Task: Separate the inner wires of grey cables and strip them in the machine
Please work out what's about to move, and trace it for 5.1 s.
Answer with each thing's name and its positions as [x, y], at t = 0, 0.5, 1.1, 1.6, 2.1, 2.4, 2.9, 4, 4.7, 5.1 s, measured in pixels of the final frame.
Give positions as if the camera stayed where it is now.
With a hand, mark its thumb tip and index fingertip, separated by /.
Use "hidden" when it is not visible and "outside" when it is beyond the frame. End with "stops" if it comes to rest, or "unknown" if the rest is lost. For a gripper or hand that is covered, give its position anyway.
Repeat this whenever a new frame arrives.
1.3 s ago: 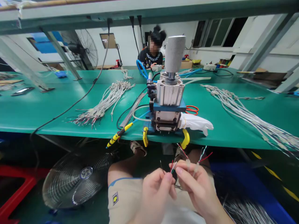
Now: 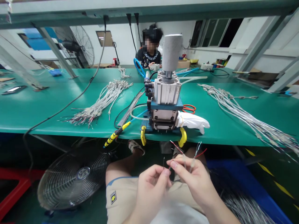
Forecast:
grey cable with coloured inner wires: [167, 170] [168, 172] [165, 170] [164, 169] [164, 170] [164, 169] [167, 171] [163, 154] [163, 149] [162, 150]
grey cable with coloured inner wires: [184, 156] [186, 155] [182, 160] [181, 158] [182, 160] [180, 160] [184, 157] [185, 150] [185, 153] [184, 153]
grey cable with coloured inner wires: [193, 162] [193, 158] [192, 165] [191, 164] [191, 166] [189, 165] [192, 162] [191, 155] [190, 158] [189, 159]
left hand: [172, 168]/[170, 179] [171, 169]/[169, 176] [169, 168]/[167, 179] [166, 168]/[165, 178] [168, 167]/[165, 179] [168, 167]/[165, 178] [170, 170]/[171, 178] [159, 125]/[161, 134] stops
right hand: [170, 162]/[167, 166] [173, 159]/[169, 166] [166, 167]/[166, 175] [167, 163]/[166, 172] [166, 163]/[164, 173] [165, 165]/[163, 173] [167, 164]/[169, 175] [174, 153]/[170, 156] [173, 157]/[170, 161] [172, 158]/[169, 161]

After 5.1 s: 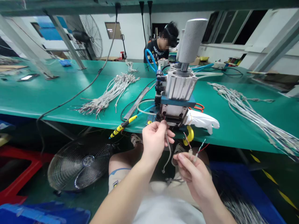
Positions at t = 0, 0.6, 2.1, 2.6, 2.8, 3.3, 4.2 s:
grey cable with coloured inner wires: [169, 146] [168, 146] [174, 166] [176, 173] [176, 172] [175, 170] [173, 172]
grey cable with coloured inner wires: [191, 151] [190, 152] [197, 155] [198, 155] [199, 153] [199, 152] [190, 154]
grey cable with coloured inner wires: [196, 157] [195, 157] [206, 162] [208, 162] [208, 159] [208, 158] [196, 160]
left hand: [167, 119]/[168, 129] [166, 120]/[168, 129] [176, 163]/[177, 178] [179, 168]/[179, 192] [179, 171]/[181, 188] [180, 170]/[183, 180] [176, 167]/[177, 184]
right hand: [178, 154]/[173, 158] [178, 155]/[173, 158] [177, 161]/[173, 165] [176, 162]/[176, 172] [177, 158]/[176, 168] [178, 157]/[177, 167] [174, 167]/[170, 168]

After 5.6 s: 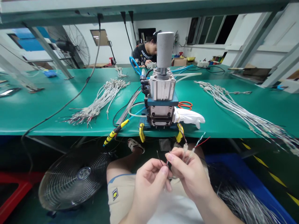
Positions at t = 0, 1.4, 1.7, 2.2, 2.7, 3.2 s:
grey cable with coloured inner wires: [185, 147] [191, 152] [188, 153] [191, 154] [195, 156] [195, 160]
grey cable with coloured inner wires: [192, 151] [196, 156] [194, 158] [195, 158] [199, 159] [200, 162]
left hand: [169, 165]/[167, 171] [168, 170]/[166, 173] [166, 168]/[164, 180] [167, 173]/[164, 185] [165, 173]/[165, 180] [165, 178]/[168, 178]
right hand: [167, 153]/[169, 162] [167, 164]/[170, 166] [166, 171]/[169, 170] [168, 170]/[174, 171] [168, 170]/[171, 170] [170, 171]/[169, 170]

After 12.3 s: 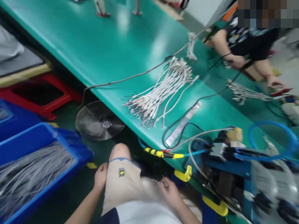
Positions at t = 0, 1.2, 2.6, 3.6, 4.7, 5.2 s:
grey cable with coloured inner wires: [161, 182] outside outside outside outside outside
left hand: [106, 159]/[104, 158] outside outside outside outside outside
right hand: [158, 182]/[162, 187] outside outside outside outside outside

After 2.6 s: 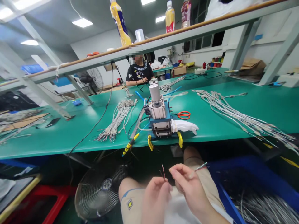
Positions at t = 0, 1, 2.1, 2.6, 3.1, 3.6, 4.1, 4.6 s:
grey cable with coloured inner wires: [165, 179] [177, 190] [172, 183] [176, 190] [176, 186] [172, 184] [173, 182] [175, 184]
grey cable with coloured inner wires: [192, 175] [202, 185] [193, 182] [192, 182] [194, 179] [202, 170] [195, 179] [198, 177]
left hand: [167, 181]/[167, 183] [179, 192]/[177, 192] [173, 184]/[173, 188] [180, 190]/[177, 192] [178, 187]/[175, 188] [174, 184]/[172, 185] [172, 182]/[173, 186] [175, 183]/[176, 189]
right hand: [172, 168]/[171, 174] [177, 180]/[179, 185] [174, 179]/[174, 182] [176, 188]/[179, 187] [178, 184]/[180, 183] [183, 171]/[185, 170] [174, 177]/[176, 183] [177, 174]/[175, 178]

